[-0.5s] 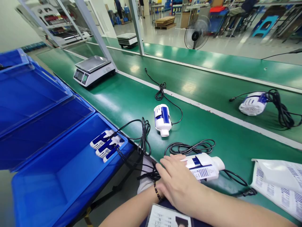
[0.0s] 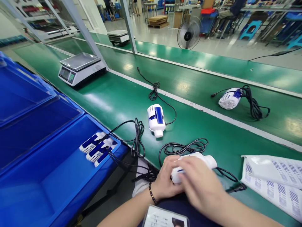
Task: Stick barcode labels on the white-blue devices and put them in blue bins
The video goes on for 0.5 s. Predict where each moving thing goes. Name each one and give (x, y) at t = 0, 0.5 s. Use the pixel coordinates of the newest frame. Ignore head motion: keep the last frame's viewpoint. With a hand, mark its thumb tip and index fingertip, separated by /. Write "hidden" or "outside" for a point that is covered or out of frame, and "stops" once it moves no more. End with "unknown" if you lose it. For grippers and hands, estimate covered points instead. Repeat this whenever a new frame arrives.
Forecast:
right hand: (183, 177)/(176, 166) (209, 173)/(216, 167)

